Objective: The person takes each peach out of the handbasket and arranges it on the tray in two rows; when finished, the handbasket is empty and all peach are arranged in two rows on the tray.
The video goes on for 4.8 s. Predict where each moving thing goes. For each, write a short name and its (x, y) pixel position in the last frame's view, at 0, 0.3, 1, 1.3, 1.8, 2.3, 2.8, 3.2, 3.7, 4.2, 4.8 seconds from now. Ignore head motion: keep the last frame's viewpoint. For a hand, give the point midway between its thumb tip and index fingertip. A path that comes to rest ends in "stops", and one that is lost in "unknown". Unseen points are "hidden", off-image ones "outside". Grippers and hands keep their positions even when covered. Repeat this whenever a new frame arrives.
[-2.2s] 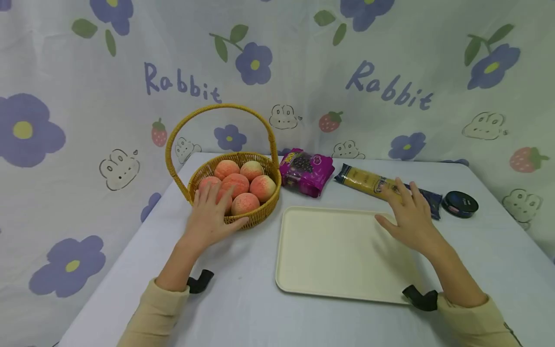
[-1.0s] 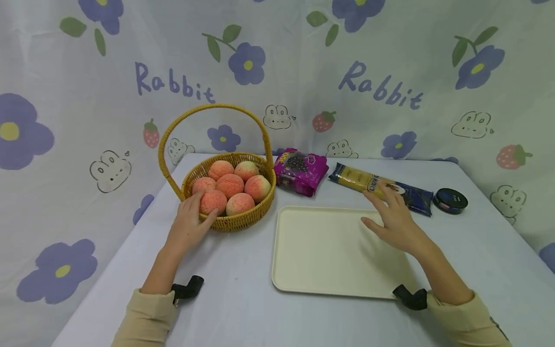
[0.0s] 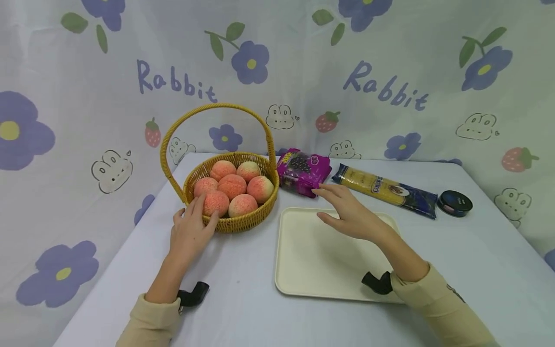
pink and yellow peach: (243, 205) (243, 205) (243, 205) (243, 205) (240, 208) (240, 208) (241, 208) (240, 207) (240, 203) (243, 196) (249, 194)
right hand: (311, 204) (290, 202) (248, 203) (235, 206) (230, 207) (227, 208) (228, 211) (227, 207) (224, 204) (230, 195) (236, 194)

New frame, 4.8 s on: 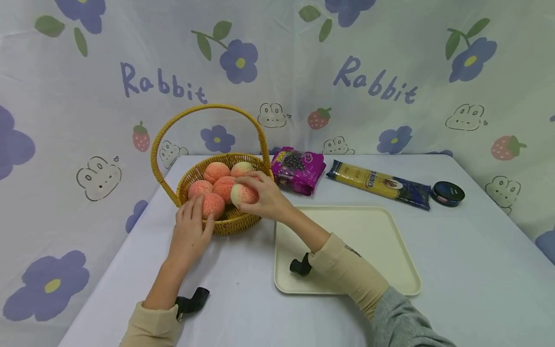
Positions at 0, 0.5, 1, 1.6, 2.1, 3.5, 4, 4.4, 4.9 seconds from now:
pink and yellow peach: (244, 195) (252, 190) (257, 190) (270, 191) (284, 191) (328, 203) (343, 205) (350, 206) (362, 210)
right hand: (230, 195) (239, 190) (245, 188) (256, 189) (271, 190) (316, 202) (331, 203) (340, 204) (352, 206)

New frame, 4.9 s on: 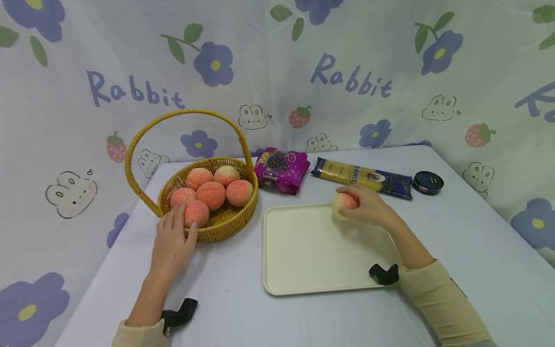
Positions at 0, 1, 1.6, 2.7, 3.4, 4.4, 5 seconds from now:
right hand: (335, 202) (344, 205) (343, 204) (309, 200) (275, 202) (238, 198) (222, 200)

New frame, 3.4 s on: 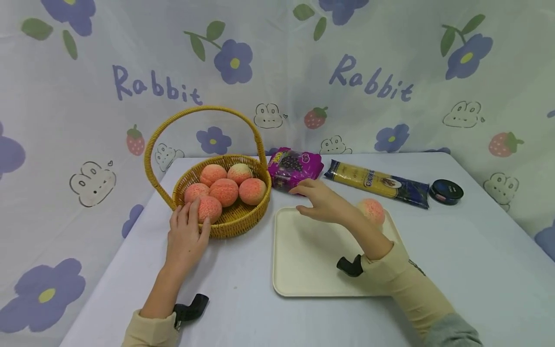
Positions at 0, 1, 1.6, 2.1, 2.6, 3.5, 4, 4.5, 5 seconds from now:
right hand: (288, 203) (251, 197) (236, 198) stops

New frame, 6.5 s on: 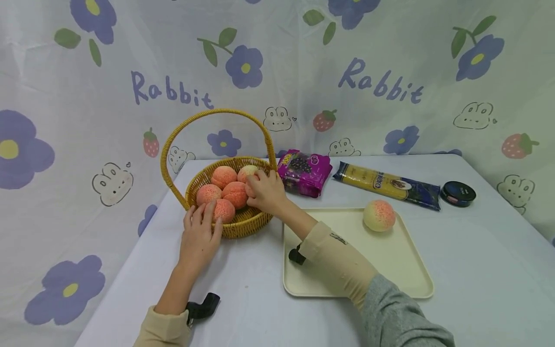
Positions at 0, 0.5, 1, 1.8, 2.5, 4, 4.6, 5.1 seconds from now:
pink and yellow peach: (254, 189) (254, 188) (255, 187) (259, 185) (276, 188) (317, 197) (331, 202) (335, 209)
right hand: (243, 191) (240, 188) (243, 188) (246, 184) (263, 187) (306, 197) (319, 201) (322, 207)

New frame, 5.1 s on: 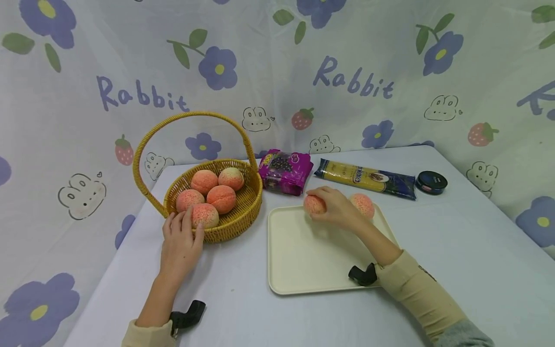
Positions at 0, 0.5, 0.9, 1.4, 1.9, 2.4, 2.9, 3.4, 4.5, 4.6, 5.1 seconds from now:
pink and yellow peach: (316, 205) (315, 210) (314, 210) (314, 210) (321, 211) stops
right hand: (304, 205) (304, 209) (303, 209) (303, 209) (304, 208) (304, 207) (302, 205) (295, 202) (269, 199) (267, 199) (254, 200)

